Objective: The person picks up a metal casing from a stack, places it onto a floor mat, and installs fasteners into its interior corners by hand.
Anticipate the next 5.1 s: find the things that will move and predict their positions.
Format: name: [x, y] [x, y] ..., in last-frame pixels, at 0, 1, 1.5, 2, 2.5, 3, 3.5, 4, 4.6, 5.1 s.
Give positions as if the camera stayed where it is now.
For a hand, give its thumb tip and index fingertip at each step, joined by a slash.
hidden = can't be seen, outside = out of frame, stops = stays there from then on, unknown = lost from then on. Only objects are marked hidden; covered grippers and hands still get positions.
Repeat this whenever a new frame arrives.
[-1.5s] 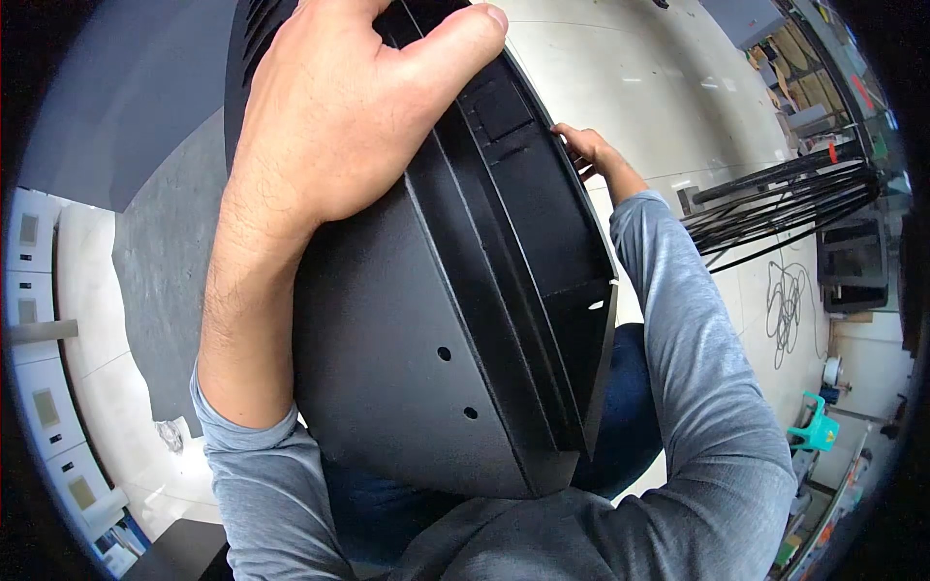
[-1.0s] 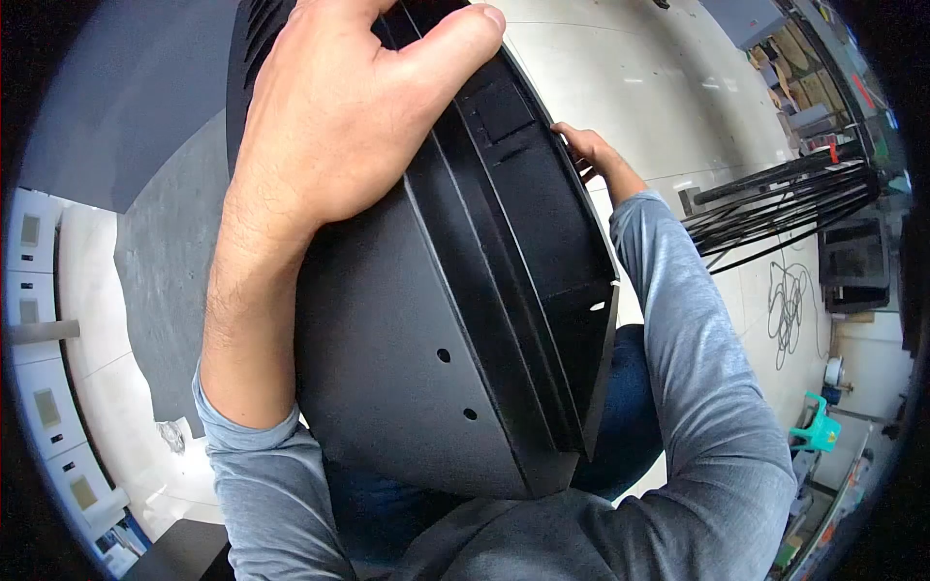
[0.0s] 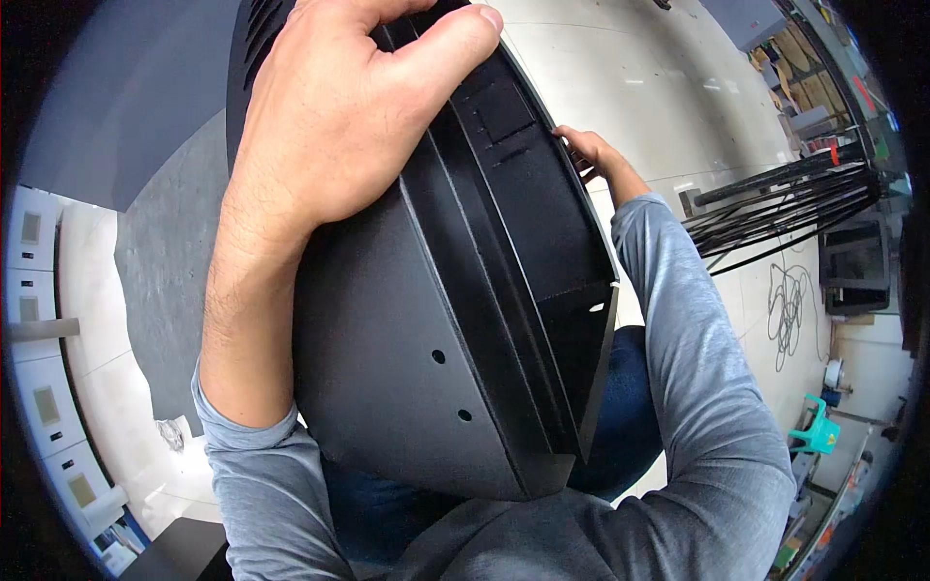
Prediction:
black metal casing: [440, 264] [442, 266] [441, 268] [439, 265] [419, 244] [372, 237] [345, 236] [328, 270] [306, 292] [306, 292]
left hand: [498, 25]/outside [497, 26]/outside [494, 23]/outside [517, 36]/outside [294, 46]/[270, 54] [210, 149]/[231, 158] [227, 245]/[229, 241] [236, 252]/[241, 252] [256, 312]/[220, 275] [284, 334]/[268, 322]
right hand: [552, 132]/[562, 154] [559, 140]/[564, 156] [560, 143]/[565, 155] [563, 153]/[563, 160] [563, 204]/[560, 203] [548, 207]/[550, 194] [523, 217]/[530, 208] [457, 215]/[456, 166] [331, 372]/[322, 368] [347, 364]/[343, 360]

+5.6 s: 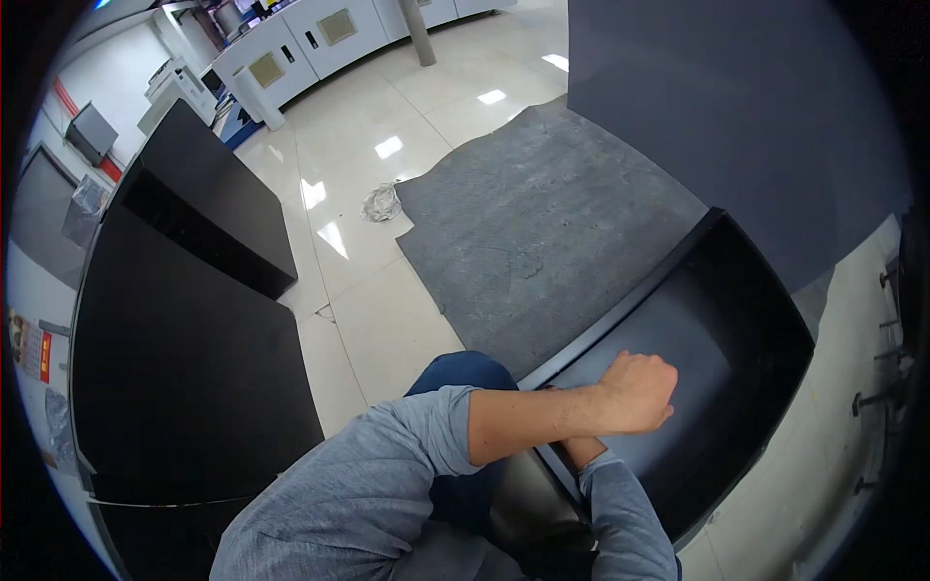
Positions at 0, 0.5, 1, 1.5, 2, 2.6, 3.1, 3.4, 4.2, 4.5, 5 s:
left hand: [662, 409]/[652, 389] [666, 338]/[642, 305] [674, 342]/[648, 303] [678, 350]/[649, 311] [677, 353]/[650, 314] [676, 359]/[649, 318] [674, 361]/[648, 316] unknown
right hand: [545, 411]/[545, 411] [542, 392]/[542, 398] [539, 405]/[542, 402] [543, 401]/[545, 403] [538, 398]/[539, 399] [542, 402]/[544, 405] [532, 399]/[535, 401] [544, 401]/[548, 404] stops

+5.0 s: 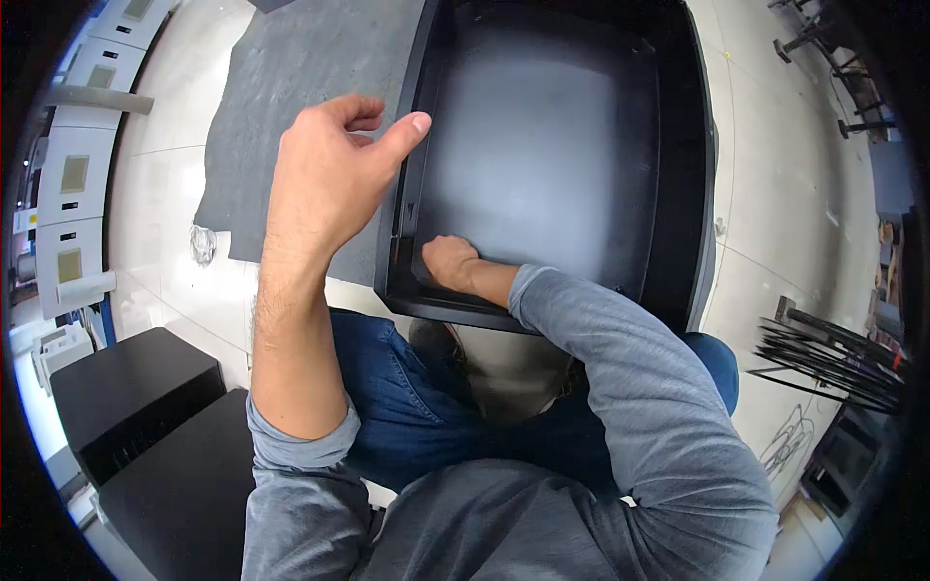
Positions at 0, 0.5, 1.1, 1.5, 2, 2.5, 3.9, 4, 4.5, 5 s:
left hand: [421, 121]/[367, 114] [424, 124]/[368, 109] [424, 129]/[368, 113] [425, 127]/[373, 115] [434, 125]/[377, 113] [440, 125]/[381, 112] [402, 148]/[367, 129] [401, 150]/[366, 130] [418, 144]/[378, 120] [415, 152]/[373, 133]

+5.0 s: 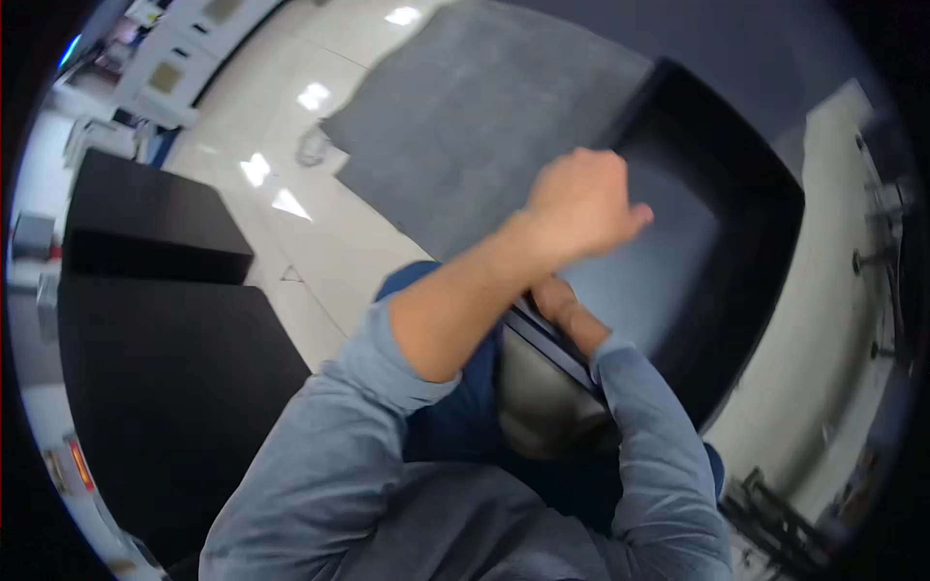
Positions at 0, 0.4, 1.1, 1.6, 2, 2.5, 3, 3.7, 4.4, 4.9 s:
left hand: [639, 216]/[608, 181] [628, 215]/[600, 171] [625, 232]/[592, 217] [627, 233]/[590, 218] [628, 233]/[593, 214] [625, 227]/[599, 187] [644, 228]/[608, 178] [652, 230]/[616, 178] [643, 226]/[608, 172] [644, 226]/[610, 169]
right hand: [533, 285]/[532, 286] [531, 286]/[537, 280] [519, 283]/[520, 276] [519, 296]/[521, 292] [520, 297]/[525, 294] [523, 302]/[526, 298] [541, 291]/[543, 292] [531, 294]/[533, 296] [531, 301]/[536, 303] [525, 301]/[532, 304]

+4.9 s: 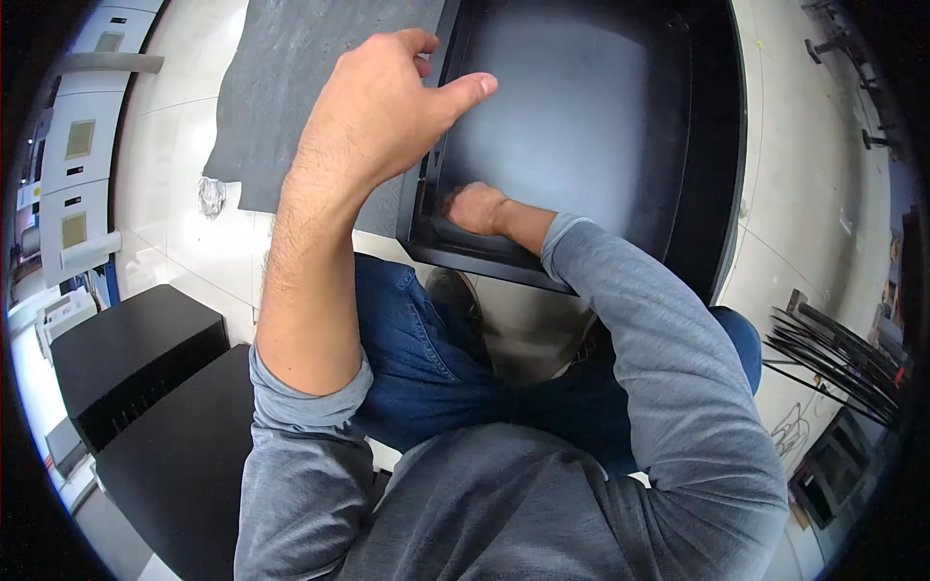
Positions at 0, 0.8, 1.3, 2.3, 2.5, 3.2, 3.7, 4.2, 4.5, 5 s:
left hand: [487, 86]/[417, 47] [476, 83]/[419, 54] [470, 84]/[415, 56] [475, 82]/[427, 53] [473, 80]/[424, 56] [465, 97]/[421, 68] [460, 100]/[415, 80] [459, 109]/[405, 58] [462, 110]/[412, 60] [459, 95]/[411, 53]

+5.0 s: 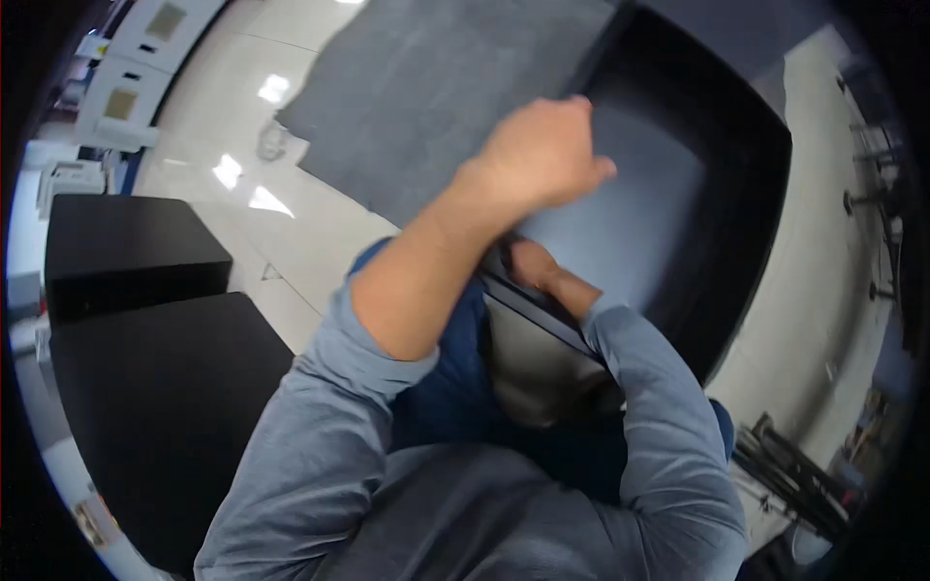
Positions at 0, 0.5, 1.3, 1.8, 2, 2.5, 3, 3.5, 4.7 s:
left hand: [602, 170]/[572, 118] [598, 166]/[568, 110] [620, 181]/[583, 116] [619, 177]/[582, 116] [617, 176]/[581, 116] [616, 176]/[583, 122] [637, 187]/[608, 135] [697, 222]/[673, 171] [514, 259]/[512, 244]
right hand: [508, 261]/[510, 255] [505, 255]/[508, 255] [523, 251]/[524, 255] [518, 261]/[521, 264] [514, 259]/[517, 261] [508, 261]/[514, 263] [591, 221]/[584, 218] [775, 263]/[772, 263] [755, 309]/[752, 316]

